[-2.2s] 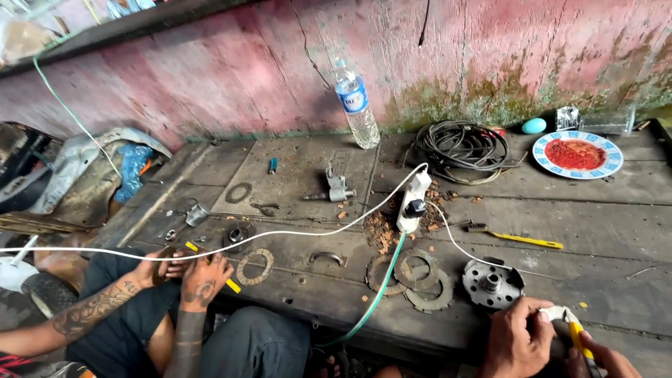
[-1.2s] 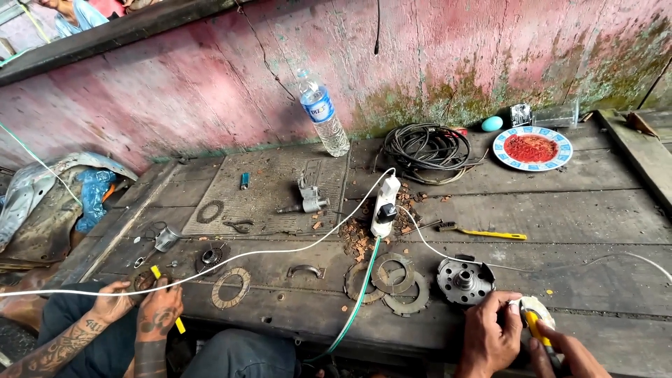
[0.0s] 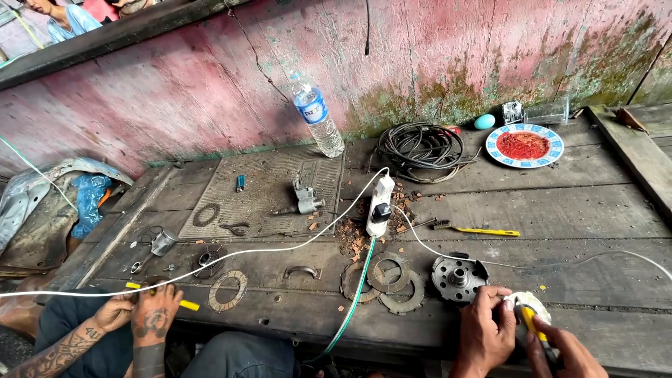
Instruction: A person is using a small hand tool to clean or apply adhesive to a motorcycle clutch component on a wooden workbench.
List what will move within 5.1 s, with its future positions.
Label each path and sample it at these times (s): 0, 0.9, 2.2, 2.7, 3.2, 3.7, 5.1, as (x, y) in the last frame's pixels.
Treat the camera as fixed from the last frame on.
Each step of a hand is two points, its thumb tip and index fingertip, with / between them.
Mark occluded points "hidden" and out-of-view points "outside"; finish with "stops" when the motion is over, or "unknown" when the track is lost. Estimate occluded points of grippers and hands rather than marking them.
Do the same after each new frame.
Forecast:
right hand: (534, 334)/(536, 322) (532, 333)/(533, 322) (535, 331)/(538, 318) (534, 332)/(538, 320) (533, 332)/(536, 319) (532, 331)/(536, 319) (520, 342)/(525, 326)

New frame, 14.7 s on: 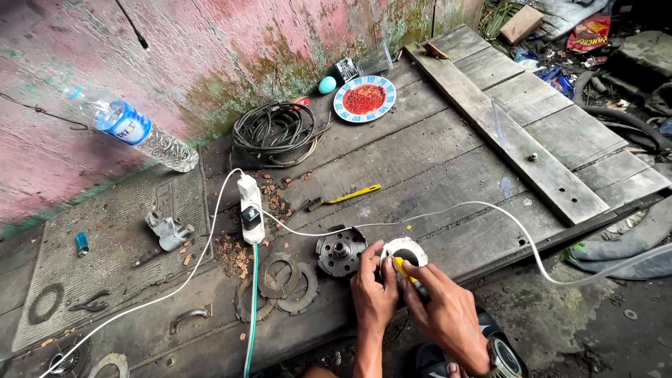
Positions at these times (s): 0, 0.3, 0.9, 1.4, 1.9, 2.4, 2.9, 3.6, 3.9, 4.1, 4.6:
yellow and black utility knife: (406, 273) (406, 273) (406, 273) (416, 268) (420, 267) (413, 269) stops
right hand: (405, 286)/(404, 269) (406, 284)/(405, 269) (405, 286)/(404, 270) (412, 279)/(412, 268) (416, 276)/(416, 263) (409, 281)/(410, 266) stops

